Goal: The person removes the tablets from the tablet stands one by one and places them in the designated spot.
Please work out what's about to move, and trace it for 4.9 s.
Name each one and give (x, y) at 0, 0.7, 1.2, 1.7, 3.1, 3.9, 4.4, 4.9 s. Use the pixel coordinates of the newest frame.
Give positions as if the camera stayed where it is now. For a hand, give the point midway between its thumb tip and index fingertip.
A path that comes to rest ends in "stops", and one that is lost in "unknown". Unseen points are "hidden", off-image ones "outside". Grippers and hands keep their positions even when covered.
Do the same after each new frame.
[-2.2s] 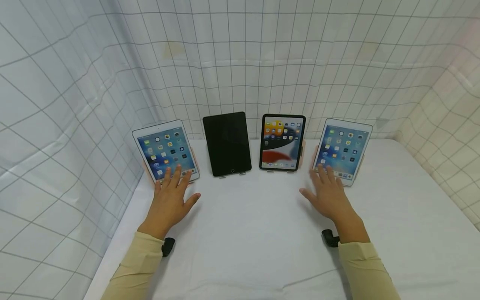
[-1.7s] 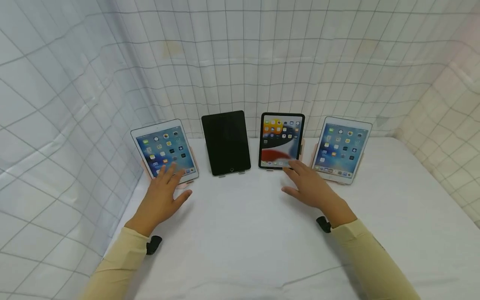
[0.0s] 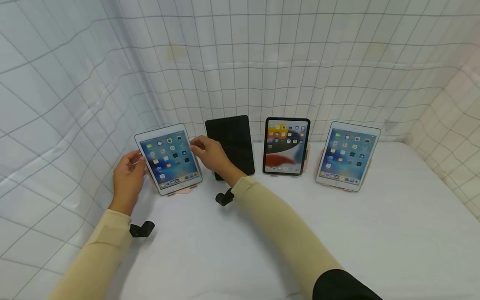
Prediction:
white tablet: (169, 159) (168, 161) (166, 164) (171, 185) (172, 231) (172, 238) stops
left hand: (133, 153) (134, 153) (133, 156) (136, 167) (146, 206) (147, 214) (147, 213) (155, 198)
right hand: (185, 145) (184, 144) (185, 149) (188, 165) (191, 208) (192, 216) (192, 213) (195, 207)

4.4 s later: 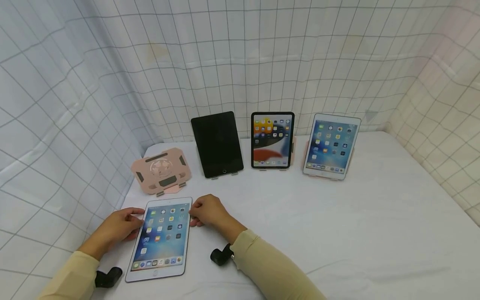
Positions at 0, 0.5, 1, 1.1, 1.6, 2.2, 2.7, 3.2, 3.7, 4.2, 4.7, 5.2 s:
black tablet with dark screen: (217, 145) (217, 145) (217, 145) (217, 145) (217, 145) (218, 146) (218, 146) (218, 148) (216, 157) (213, 170) (211, 183) (212, 193)
left hand: (136, 216) (143, 199) (168, 174) (172, 167) (179, 140) (186, 132) (188, 134) (187, 134) (184, 141) (181, 152) (179, 164) (180, 173)
right hand: (182, 213) (185, 206) (216, 169) (222, 161) (234, 134) (230, 125) (230, 125) (230, 127) (229, 135) (227, 147) (226, 159) (227, 169)

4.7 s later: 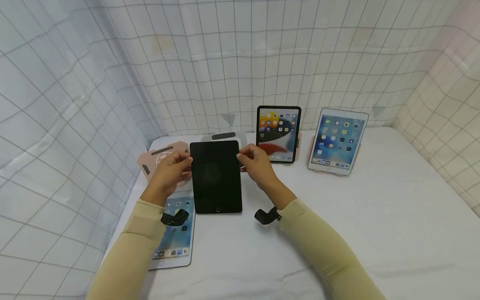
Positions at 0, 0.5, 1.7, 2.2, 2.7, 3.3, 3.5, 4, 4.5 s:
black tablet with dark screen: (216, 178) (217, 187) (218, 210) (218, 218) (218, 221) (219, 222) (219, 222) (223, 224) (223, 224)
left hand: (185, 158) (185, 167) (188, 188) (189, 197) (189, 200) (188, 199) (189, 199) (206, 174) (240, 142)
right hand: (231, 154) (232, 163) (233, 186) (233, 195) (234, 198) (233, 199) (233, 198) (253, 173) (282, 138)

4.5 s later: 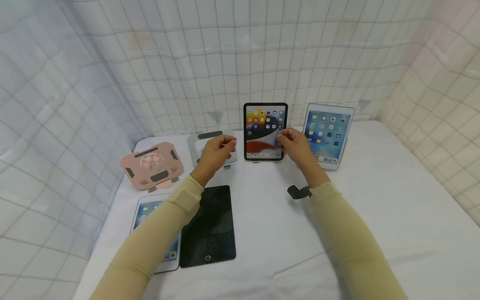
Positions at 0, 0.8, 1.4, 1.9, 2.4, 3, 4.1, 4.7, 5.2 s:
black tablet with colorful screen: (265, 132) (265, 132) (266, 134) (267, 139) (261, 164) (255, 188) (258, 214) (258, 216) (260, 218)
left hand: (227, 141) (236, 117) (236, 120) (237, 124) (230, 145) (222, 169) (224, 196) stops
right hand: (270, 135) (280, 116) (280, 119) (283, 123) (276, 143) (268, 165) (267, 189) stops

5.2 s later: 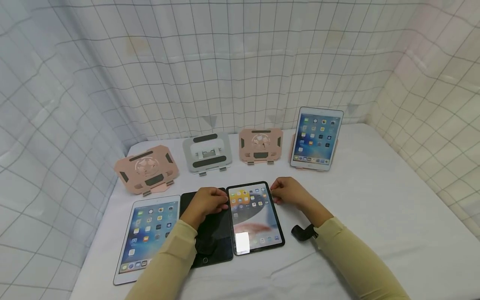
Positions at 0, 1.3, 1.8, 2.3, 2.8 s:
left hand: (220, 198) (277, 141) (289, 125) (290, 125) (293, 128)
right hand: (264, 191) (338, 136) (334, 128) (333, 130) (333, 133)

